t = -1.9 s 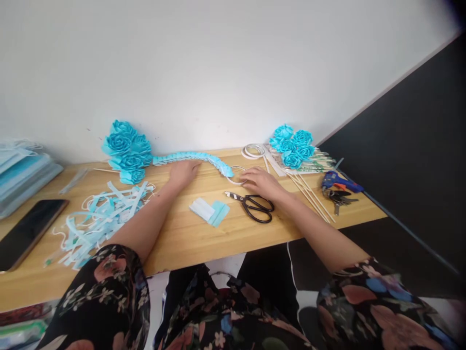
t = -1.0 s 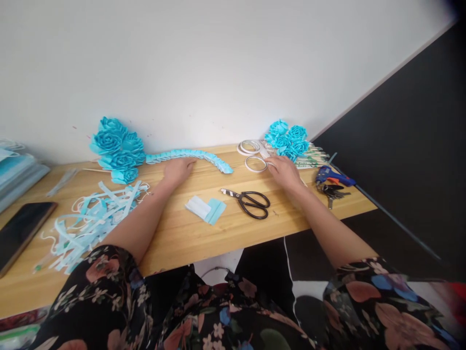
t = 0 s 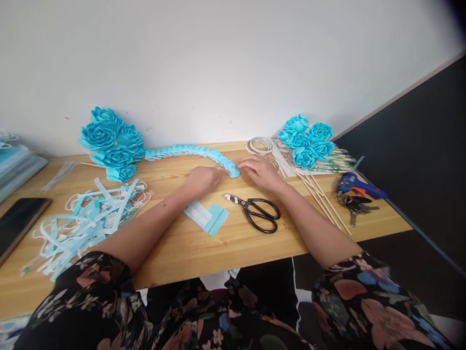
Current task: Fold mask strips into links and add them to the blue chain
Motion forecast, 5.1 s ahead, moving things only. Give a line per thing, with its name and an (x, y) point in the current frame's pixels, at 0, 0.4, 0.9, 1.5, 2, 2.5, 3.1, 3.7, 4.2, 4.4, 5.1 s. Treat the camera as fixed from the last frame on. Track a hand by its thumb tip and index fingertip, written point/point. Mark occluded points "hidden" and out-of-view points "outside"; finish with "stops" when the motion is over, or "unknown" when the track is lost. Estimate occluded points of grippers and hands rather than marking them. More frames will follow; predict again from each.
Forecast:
white and blue mask strip: (199, 214) (199, 214) (199, 214) (199, 214) (199, 214) (199, 214) (199, 214) (199, 214) (197, 216) (197, 216) (208, 179)
left hand: (219, 176)/(225, 172) (216, 175)/(224, 172) (218, 177)/(226, 174) (219, 177)/(225, 175) (219, 177)/(226, 175) (220, 177)/(226, 175) (219, 176)/(227, 174) (215, 172)/(220, 174) (195, 206)/(197, 205) (191, 209)/(192, 210) (206, 177)/(197, 178)
right hand: (247, 168)/(236, 170) (245, 169)/(233, 173) (244, 170)/(233, 173) (245, 170)/(234, 174) (245, 170)/(234, 174) (248, 169)/(235, 168) (249, 165)/(238, 159) (255, 160)/(253, 161) (251, 162)/(253, 166) (251, 162)/(253, 167) (211, 177)/(203, 161)

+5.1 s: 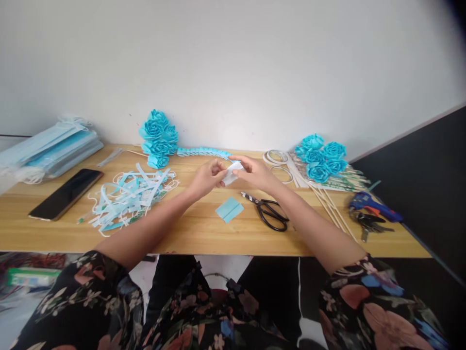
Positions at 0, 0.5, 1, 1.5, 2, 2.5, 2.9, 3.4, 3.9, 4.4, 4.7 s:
white and blue mask strip: (232, 173) (234, 181) (229, 178) (231, 183) (227, 185) (224, 181) (226, 179) stops
left hand: (230, 172)/(222, 172) (230, 178)/(228, 180) (228, 175)/(224, 181) (231, 174)/(232, 184) (233, 184)/(226, 184) (231, 180)/(228, 174) (230, 177)/(228, 172) (230, 182)/(228, 172) (230, 182)/(230, 173) (230, 184)/(228, 170) (228, 184)/(229, 167)
right hand: (235, 172)/(229, 159) (238, 175)/(234, 160) (245, 177)/(235, 168) (244, 182)/(235, 181) (238, 183)/(233, 181) (235, 187)/(230, 181) (235, 187)/(234, 188) (235, 182)/(237, 183) (235, 180)/(237, 181) (235, 181)/(232, 170) (234, 184)/(229, 166)

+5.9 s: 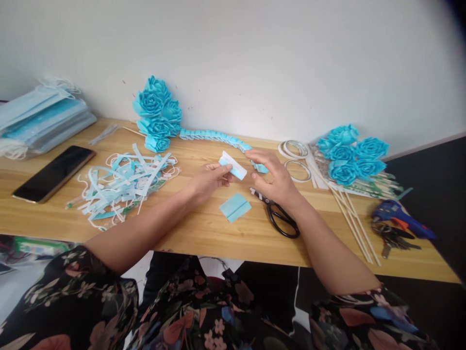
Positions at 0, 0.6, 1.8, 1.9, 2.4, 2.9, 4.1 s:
white and blue mask strip: (233, 165) (237, 165) (238, 167) (237, 167) (237, 169) (249, 163) (260, 155)
left hand: (235, 166)/(233, 174) (238, 170)/(233, 179) (245, 178)/(237, 181) (242, 177)/(235, 180) (239, 179)/(235, 181) (234, 165)/(231, 172) unknown
right hand: (254, 174)/(244, 158) (244, 177)/(237, 179) (244, 174)/(244, 161) (244, 174)/(244, 158) (243, 179)/(239, 157) (248, 174)/(250, 169) (256, 163)/(258, 162)

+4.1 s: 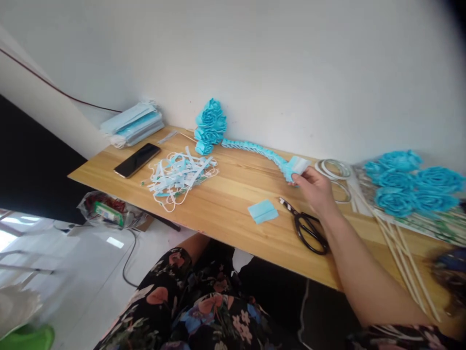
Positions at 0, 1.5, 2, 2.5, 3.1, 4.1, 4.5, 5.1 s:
white and blue mask strip: (296, 168) (302, 164) (295, 169) (292, 169) (283, 172) (287, 180) stops
right hand: (291, 175)/(293, 174) (299, 171)/(299, 176) (293, 176)/(294, 180) (292, 177)/(293, 180) (283, 180)/(282, 176) (287, 179)/(284, 166) (292, 175)/(289, 173) (287, 177)/(287, 179)

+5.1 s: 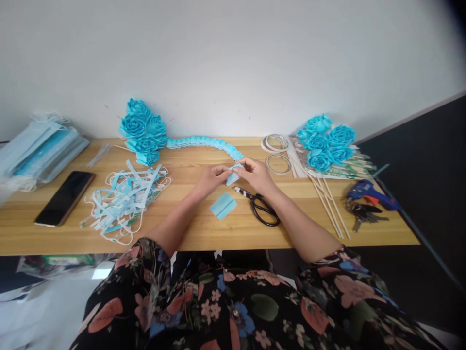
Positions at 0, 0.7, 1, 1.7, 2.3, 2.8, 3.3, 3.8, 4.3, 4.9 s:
right hand: (233, 169)/(235, 169) (235, 166)/(236, 171) (237, 164)/(235, 167) (237, 171)/(232, 170) (238, 171)/(231, 170) (234, 170)/(237, 175) (230, 174)/(232, 177) (237, 166)/(243, 174) (237, 167)/(243, 175) (239, 162)/(241, 169)

